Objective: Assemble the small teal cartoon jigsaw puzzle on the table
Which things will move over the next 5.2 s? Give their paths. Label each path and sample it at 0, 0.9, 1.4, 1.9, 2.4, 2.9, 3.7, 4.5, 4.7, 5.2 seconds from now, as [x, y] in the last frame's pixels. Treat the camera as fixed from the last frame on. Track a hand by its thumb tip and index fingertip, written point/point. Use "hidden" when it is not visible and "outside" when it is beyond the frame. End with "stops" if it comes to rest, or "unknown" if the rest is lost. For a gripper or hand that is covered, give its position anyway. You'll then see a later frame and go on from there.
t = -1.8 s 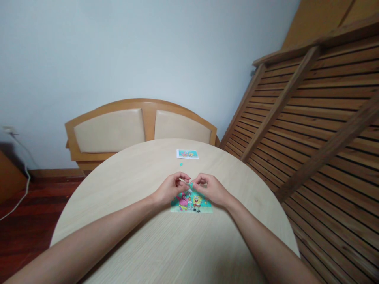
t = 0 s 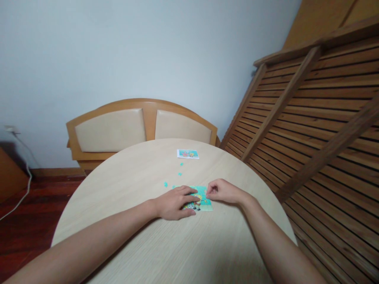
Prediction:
small teal puzzle piece: [166, 185] [165, 184] [168, 185] [170, 187] [168, 187] [179, 186] [204, 188] stops
left hand: [195, 216]/[201, 202] [164, 185]/[165, 185] [168, 189]/[170, 184] [167, 190]/[170, 187] [165, 190]/[169, 187] [179, 188]/[179, 186] [193, 216]/[202, 203] stops
right hand: [207, 198]/[208, 198] [209, 197]/[208, 196] [208, 197]/[208, 196] [208, 197]/[206, 195] [207, 196]/[205, 195] [196, 192]/[195, 193] [203, 186]/[205, 186] [204, 192]/[205, 190] stops

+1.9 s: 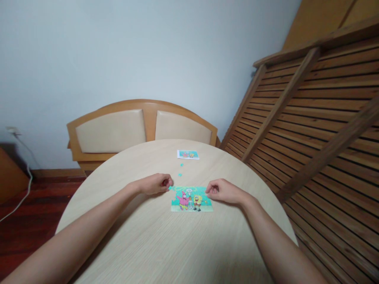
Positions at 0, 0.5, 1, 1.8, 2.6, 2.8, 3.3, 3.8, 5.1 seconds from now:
small teal puzzle piece: [171, 188] [169, 188] [180, 186] [205, 188] [206, 189] [206, 189] [206, 191] hidden hidden
small teal puzzle piece: [180, 174] [180, 174] [180, 174] hidden hidden hidden hidden hidden [169, 184]
left hand: [168, 190]/[170, 188] [165, 191]/[169, 188] [179, 189]/[179, 187] [193, 216]/[202, 203] [194, 218]/[202, 206] [194, 218]/[202, 206] [194, 218]/[202, 206] [186, 187]/[189, 178] [168, 186]/[172, 187]
right hand: [208, 198]/[207, 196] [207, 197]/[206, 196] [196, 193]/[196, 194] [203, 187]/[205, 186] [204, 193]/[205, 191] [204, 193]/[206, 191] stops

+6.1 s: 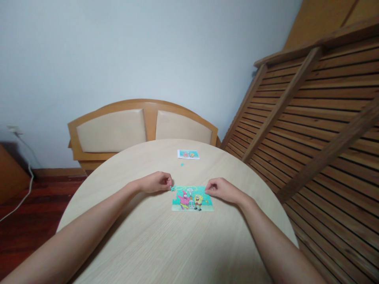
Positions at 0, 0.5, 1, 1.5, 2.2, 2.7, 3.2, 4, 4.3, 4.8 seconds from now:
small teal puzzle piece: [182, 165] [182, 165] [182, 165] [182, 165] [182, 165] [184, 165] [205, 179] [207, 181] [202, 185] [201, 186]
left hand: [171, 190]/[169, 188] [174, 193]/[177, 192] [175, 192]/[177, 193] [173, 187]/[172, 187] [175, 192]/[174, 178] stops
right hand: [206, 192]/[207, 193] [203, 192]/[202, 192] [183, 212]/[178, 195] [182, 214]/[177, 195] [183, 180]/[182, 178] [186, 169]/[182, 169] [207, 180]/[204, 180] [208, 182]/[206, 182] [205, 185]/[201, 186] [203, 188]/[200, 188]

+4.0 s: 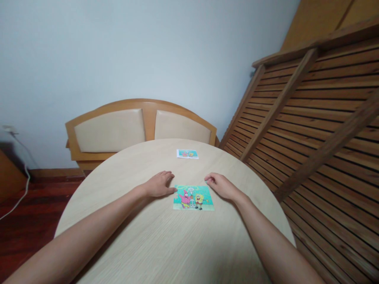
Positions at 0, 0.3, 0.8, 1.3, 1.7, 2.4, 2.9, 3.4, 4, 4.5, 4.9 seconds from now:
small teal puzzle piece: [206, 180] [201, 184] [200, 185] [195, 181] [189, 186] [179, 187] [178, 190] [179, 190] [178, 190] [178, 190] hidden
left hand: [176, 190]/[173, 177] [176, 190]/[173, 177] [176, 190]/[173, 177] [181, 184]/[180, 179] [188, 187]/[188, 189] [181, 185]/[180, 186] [177, 189]/[179, 191] [178, 190]/[180, 192] [178, 191]/[178, 191] [177, 191]/[178, 190] [181, 190]/[181, 185]
right hand: [207, 181]/[205, 182] [204, 184]/[200, 185] [203, 187]/[199, 187] [195, 183]/[192, 180] [188, 189]/[190, 184] [188, 199]/[185, 187] [190, 210]/[184, 192] stops

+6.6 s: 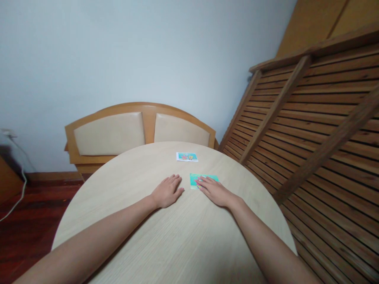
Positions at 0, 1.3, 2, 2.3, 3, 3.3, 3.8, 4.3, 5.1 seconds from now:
teal cartoon jigsaw puzzle: [204, 181] [212, 162] [212, 162] [212, 162] [212, 162] [212, 162] [211, 162] [202, 172] [191, 186]
left hand: [183, 189]/[182, 180] [189, 200]/[189, 185] [187, 199]/[189, 184] [186, 199]/[188, 184] [181, 201]/[186, 183] [182, 201]/[187, 183] [184, 203]/[189, 185] [181, 199]/[186, 178] [181, 204]/[183, 180]
right hand: [199, 188]/[195, 182] [188, 197]/[190, 183] [192, 188]/[196, 177] [199, 174]/[206, 165] [206, 178]/[208, 170] [204, 177]/[207, 169] [205, 178]/[206, 170] [195, 190]/[191, 186] [188, 207]/[188, 181]

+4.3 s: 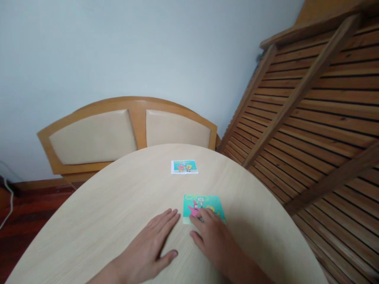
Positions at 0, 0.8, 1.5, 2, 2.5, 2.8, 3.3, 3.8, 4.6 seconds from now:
teal cartoon jigsaw puzzle: [203, 209] [187, 239] [189, 273] [193, 263] [194, 268] [187, 258] [183, 262] [183, 258] [185, 243]
left hand: [173, 252]/[180, 215] [173, 259]/[176, 216] outside/[183, 230] [178, 277]/[186, 225] [180, 251]/[184, 219] [179, 234]/[182, 228] [180, 247]/[186, 226] [177, 278]/[185, 220] [166, 256]/[178, 214]
right hand: [193, 233]/[189, 222] [184, 265]/[185, 212] [183, 240]/[192, 229] [186, 231]/[186, 230] [184, 226]/[186, 219] [184, 268]/[181, 221] [192, 231]/[184, 214] [188, 278]/[193, 215] [195, 264]/[195, 213]

